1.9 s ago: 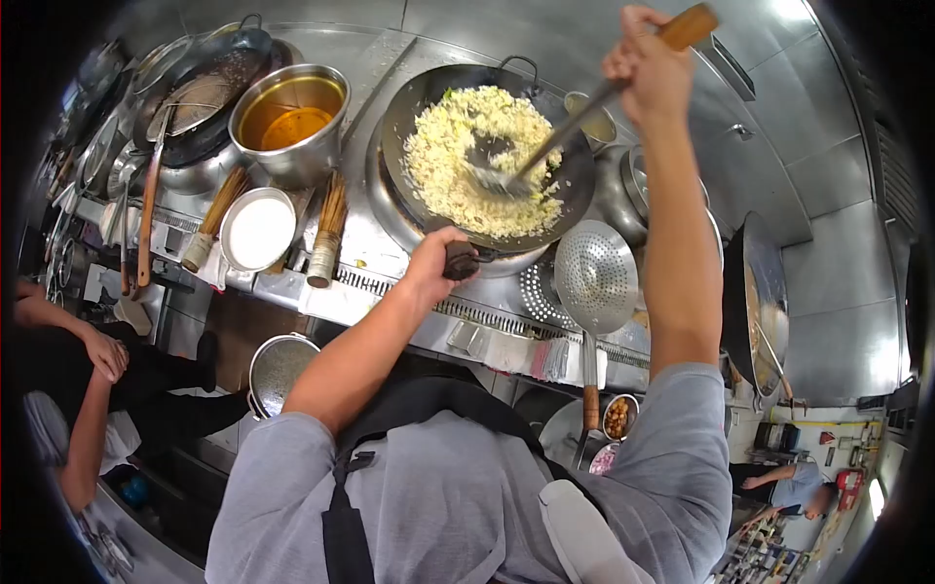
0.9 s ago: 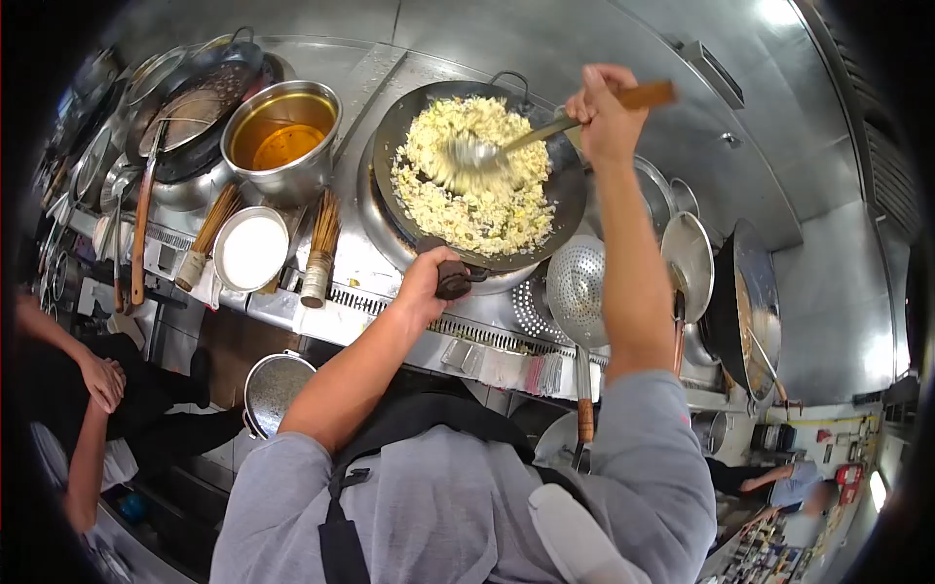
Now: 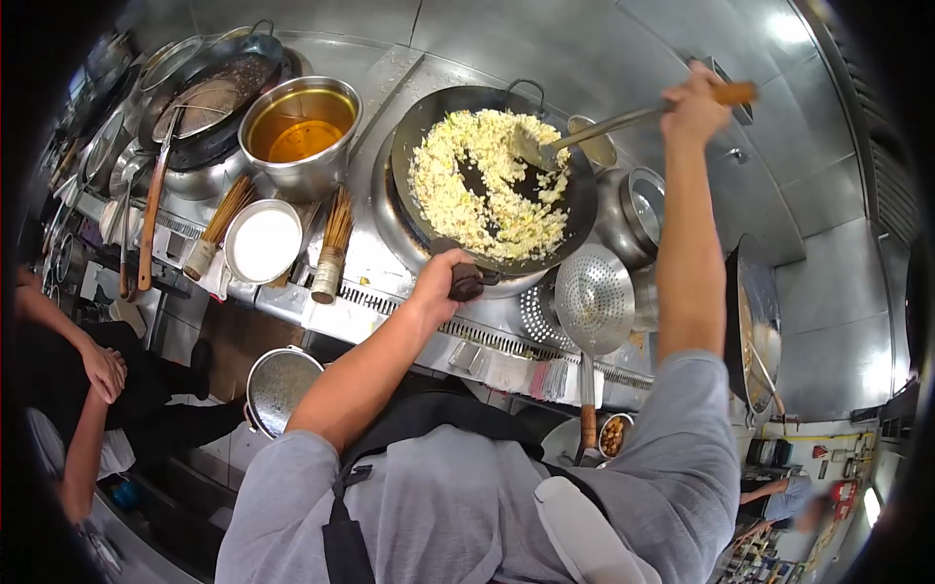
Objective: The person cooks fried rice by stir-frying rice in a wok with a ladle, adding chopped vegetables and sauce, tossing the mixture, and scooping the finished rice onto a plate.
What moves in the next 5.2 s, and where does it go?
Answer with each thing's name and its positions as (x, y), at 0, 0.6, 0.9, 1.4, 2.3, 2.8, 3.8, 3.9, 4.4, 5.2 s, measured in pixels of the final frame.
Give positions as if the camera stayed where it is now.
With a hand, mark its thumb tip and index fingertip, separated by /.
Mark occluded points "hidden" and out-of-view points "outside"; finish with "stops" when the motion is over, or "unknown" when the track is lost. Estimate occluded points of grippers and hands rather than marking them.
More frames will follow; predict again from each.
black wok with fried rice: (494, 178) (495, 182) (498, 185) (495, 179) (510, 198) (505, 203) (501, 179) (501, 180) (497, 184) (505, 184)
steel ladle with wooden handle: (619, 121) (570, 151) (578, 140) (614, 130) (594, 185) (600, 156) (621, 121) (571, 143) (564, 140) (603, 110)
dark brown cloth: (465, 282) (467, 281) (466, 282) (466, 283) (469, 292) (458, 324) (503, 296) stops
left hand: (469, 253)/(473, 257) (469, 260)/(472, 264) (471, 259)/(472, 263) (469, 255)/(473, 258) (469, 268)/(469, 274) (460, 299)/(461, 301) (495, 322)/(515, 268) stops
right hand: (692, 67)/(697, 71) (585, 72)/(592, 74) (624, 58)/(627, 65) (668, 72)/(675, 72) (644, 76)/(647, 87) (643, 70)/(653, 76) (685, 60)/(687, 64) (618, 89)/(620, 92) (621, 55)/(634, 60) (649, 37)/(658, 43)

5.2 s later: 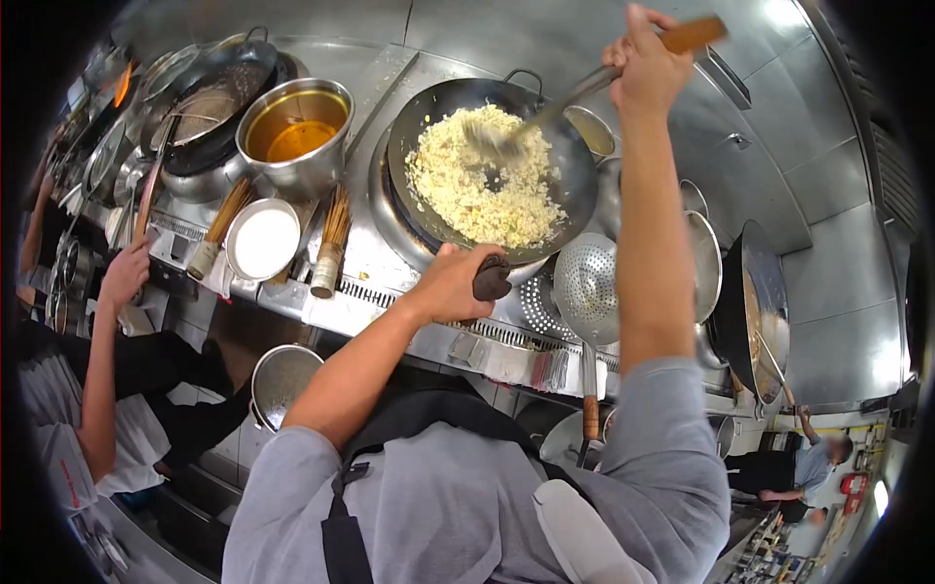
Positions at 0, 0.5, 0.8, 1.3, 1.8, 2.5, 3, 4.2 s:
steel ladle with wooden handle: (581, 91) (557, 134) (549, 134) (566, 123) (594, 176) (604, 113) (536, 110) (551, 124)
right hand: (621, 14)/(633, 19) (613, 52)/(618, 56) (561, 63)/(569, 62) (595, 45)/(605, 49) (614, 70)/(624, 71) (665, 48)/(669, 51) (588, 58)/(596, 61) (596, 72)/(603, 75)

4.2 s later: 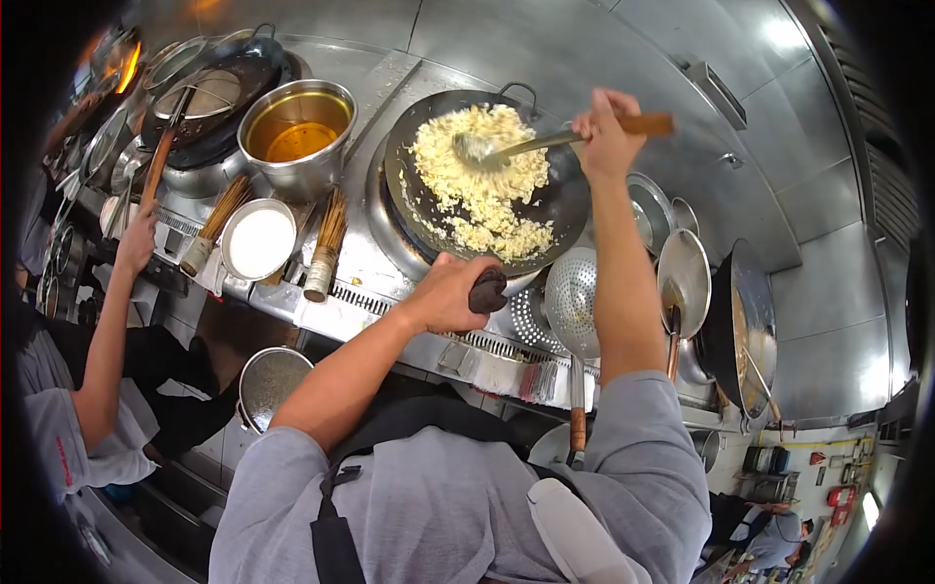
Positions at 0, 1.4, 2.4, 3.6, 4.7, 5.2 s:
steel ladle with wooden handle: (552, 140) (612, 131) (531, 151) (524, 158) (499, 148) (582, 127)
right hand: (599, 91)/(606, 95) (690, 101)/(692, 106) (568, 61)/(578, 56) (543, 94)/(553, 95) (532, 72)/(544, 72) (629, 80)/(635, 85)

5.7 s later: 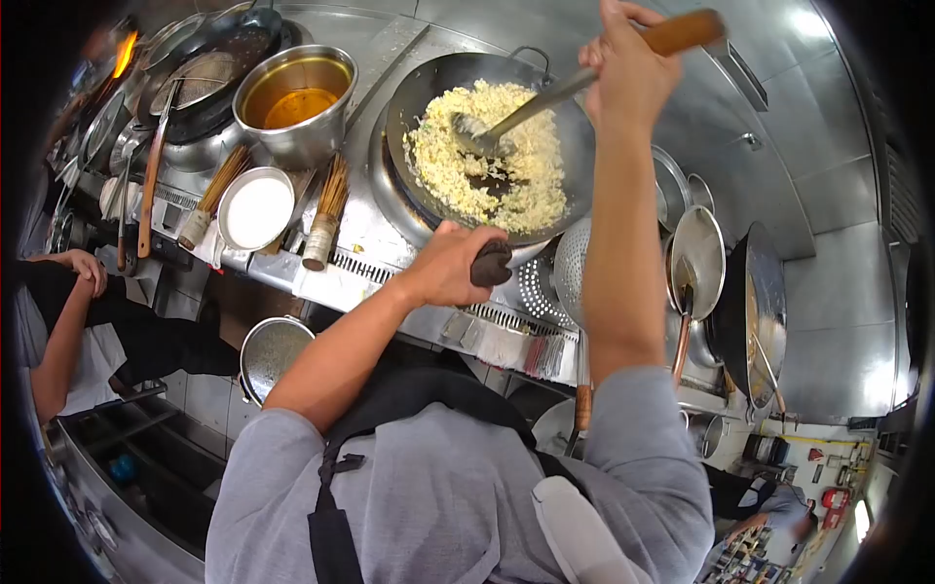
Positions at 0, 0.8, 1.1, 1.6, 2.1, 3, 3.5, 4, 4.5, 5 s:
black wok with fried rice: (489, 147) (493, 146) (513, 151) (548, 164) (544, 166) (508, 148) (501, 150) (519, 168) (542, 166) (533, 179)
steel ladle with wooden handle: (558, 93) (590, 107) (587, 173) (529, 232) (528, 272) (535, 257) (597, 190) (551, 266) (531, 246) (532, 332)
dark brown cloth: (491, 264) (491, 263) (492, 262) (497, 263) (506, 277) (487, 269) (485, 262) (439, 280) (457, 245) (455, 281)
left hand: (484, 290)/(504, 238) (486, 295)/(505, 245) (488, 289)/(508, 238) (494, 290)/(512, 242) (503, 302)/(520, 251) (485, 294)/(506, 242) (480, 291)/(501, 236) (461, 293)/(443, 245) (464, 206)/(471, 225) (454, 253)/(457, 251)
right hand: (611, 4)/(618, 13) (625, 27)/(634, 33) (628, 168)/(640, 158) (549, 342)/(517, 336) (524, 371)/(533, 340) (521, 360)/(516, 359) (599, 233)/(597, 223) (602, 339)/(602, 314) (514, 333)/(527, 313) (566, 433)/(564, 395)

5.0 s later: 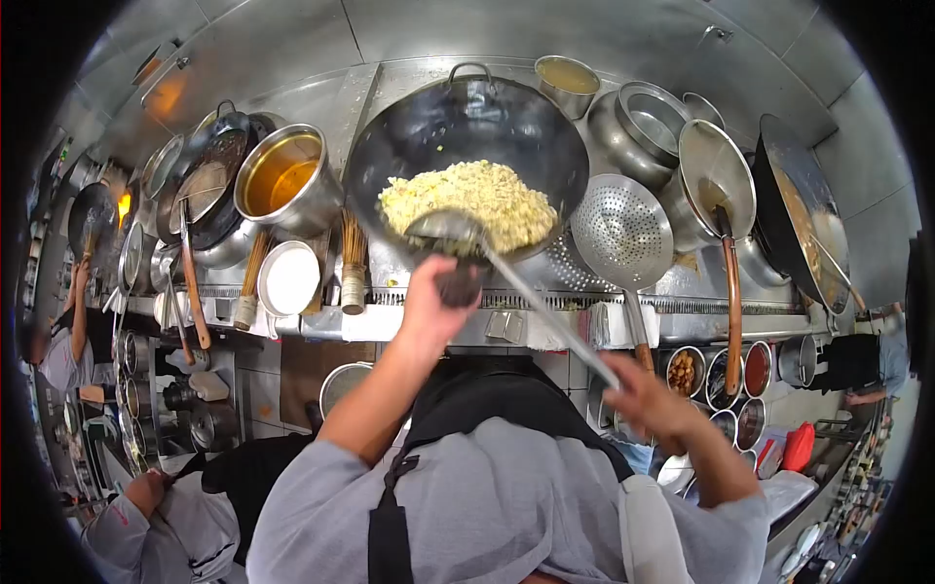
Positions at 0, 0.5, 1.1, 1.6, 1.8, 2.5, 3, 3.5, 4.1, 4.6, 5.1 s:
black wok with fried rice: (466, 168) (475, 170) (460, 152) (442, 149) (448, 147) (490, 204) (509, 186) (497, 166) (460, 197) (459, 155) (470, 150)
steel ladle with wooden handle: (538, 307) (549, 287) (561, 143) (487, 196) (496, 174) (546, 257) (574, 287) (575, 245) (598, 189) (525, 179) (500, 219)
dark brown cloth: (459, 283) (446, 295) (461, 255) (464, 254) (465, 253) (445, 350) (445, 305) (461, 268) (458, 330) (468, 253) (466, 256)
left hand: (447, 259)/(453, 256) (445, 261)/(451, 262) (455, 229)/(461, 231) (457, 229)/(462, 229) (458, 229)/(463, 230) (442, 323)/(448, 308) (439, 275)/(445, 274) (457, 242)/(460, 240) (451, 296)/(456, 285) (462, 231)/(467, 233) (459, 232)/(465, 234)
right hand: (607, 399)/(601, 361) (625, 389)/(609, 333) (597, 200)/(589, 157) (528, 226)/(521, 204) (511, 218)/(511, 178) (572, 315)/(555, 265) (596, 322)/(568, 268) (597, 289)/(575, 236) (630, 246)/(619, 182) (544, 223)/(540, 198) (511, 272)/(521, 236)

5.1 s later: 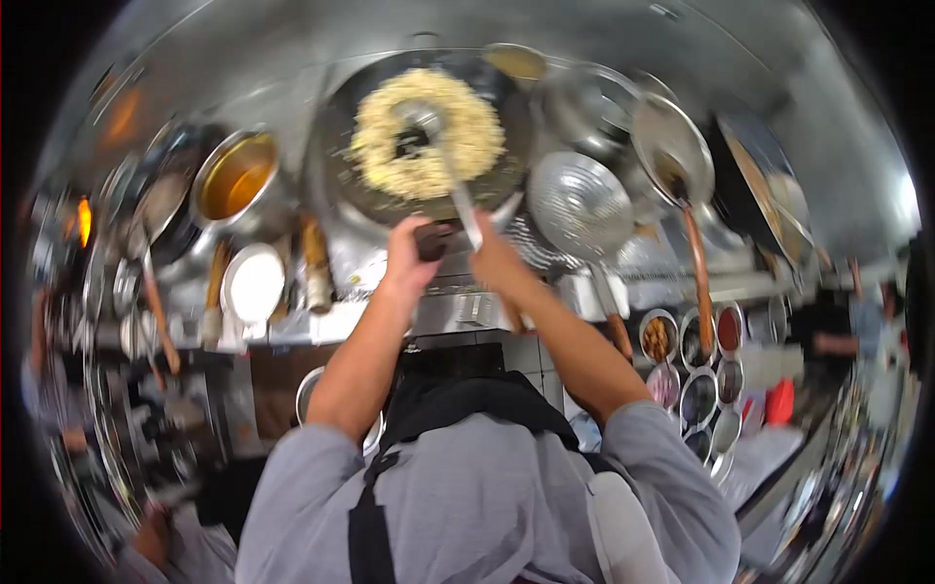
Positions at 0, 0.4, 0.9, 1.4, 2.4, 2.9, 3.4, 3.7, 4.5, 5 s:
black wok with fried rice: (427, 136) (431, 143) (427, 163) (424, 176) (425, 140) stops
steel ladle with wooden handle: (460, 201) (512, 244) (527, 200) (517, 237) (481, 187) (476, 231) (489, 280) (492, 277) (484, 306) (479, 292)
dark brown cloth: (430, 241) (416, 254) (410, 310) (418, 322) (426, 240) (426, 238) (414, 427) (404, 463) (387, 528) (397, 506)
left hand: (421, 217)/(427, 220) (408, 240)/(409, 237) (405, 285)/(408, 276) (412, 296)/(416, 295) (416, 214)/(420, 217) (417, 211)/(423, 215) (416, 421)/(421, 408) (410, 503)/(406, 503) (393, 525)/(385, 522) (407, 509)/(401, 505)
right hand: (476, 253)/(482, 216) (530, 290)/(518, 249) (549, 256)/(534, 216) (584, 294)/(560, 246) (522, 224)/(510, 212) (498, 302)/(504, 268) (519, 351)/(522, 328) (519, 347)/(524, 331) (483, 366)/(487, 353) (482, 366)/(484, 351)

